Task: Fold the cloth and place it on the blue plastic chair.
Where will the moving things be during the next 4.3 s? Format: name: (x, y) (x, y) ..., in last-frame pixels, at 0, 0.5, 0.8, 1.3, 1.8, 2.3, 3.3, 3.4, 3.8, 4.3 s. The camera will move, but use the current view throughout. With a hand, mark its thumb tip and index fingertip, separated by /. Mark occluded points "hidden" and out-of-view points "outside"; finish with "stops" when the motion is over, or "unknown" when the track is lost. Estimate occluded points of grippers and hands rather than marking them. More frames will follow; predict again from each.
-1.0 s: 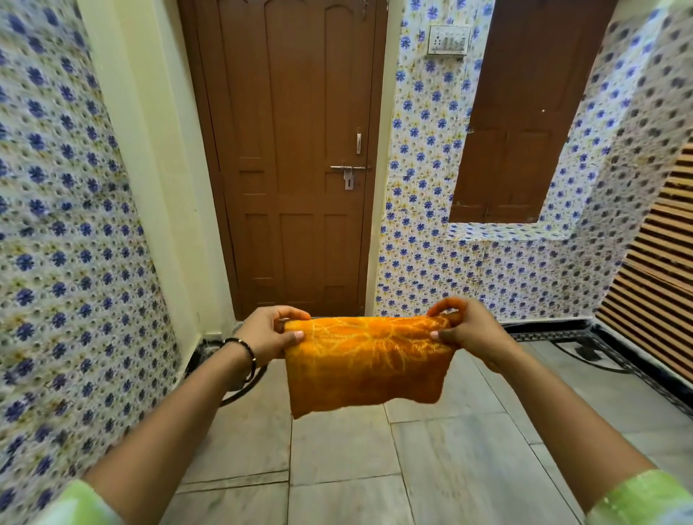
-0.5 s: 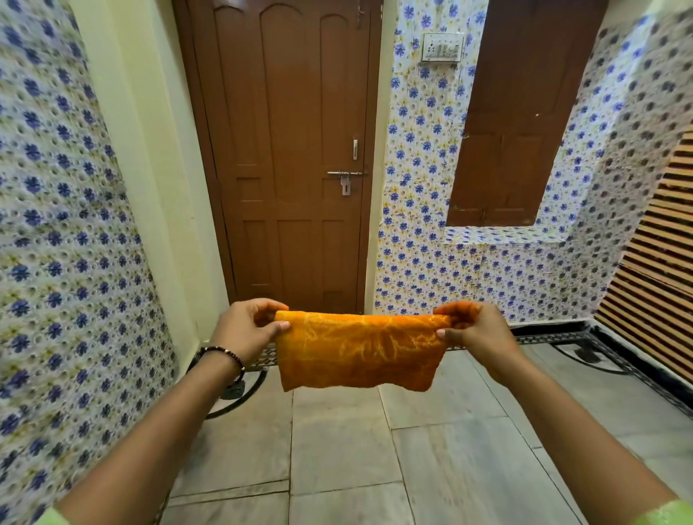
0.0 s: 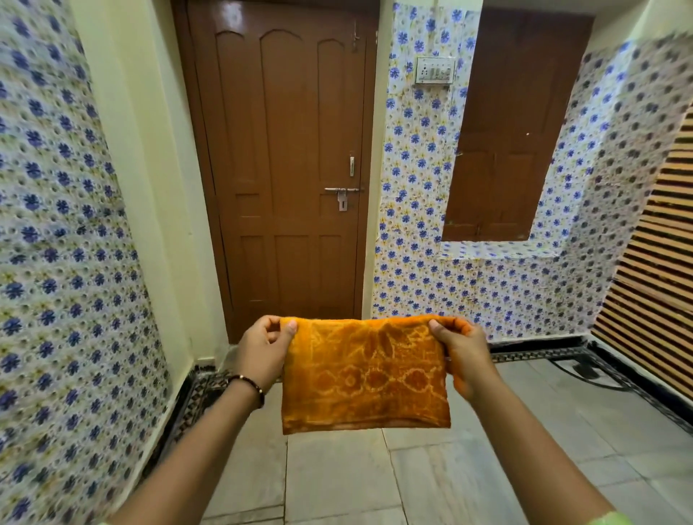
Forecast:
orange patterned cloth: (366, 373) (352, 370) (332, 364) (330, 372) (371, 389) (550, 474) outside outside outside outside
left hand: (292, 317)/(290, 321) (343, 336)/(336, 320) (313, 325)/(313, 310) (297, 317)/(306, 311) (350, 396)/(329, 352) (523, 461)/(528, 427) outside outside outside outside
right hand: (429, 322)/(428, 322) (354, 337)/(347, 322) (362, 328)/(353, 315) (358, 332)/(368, 319) (385, 381)/(391, 365) (591, 475)/(572, 463) outside outside outside outside

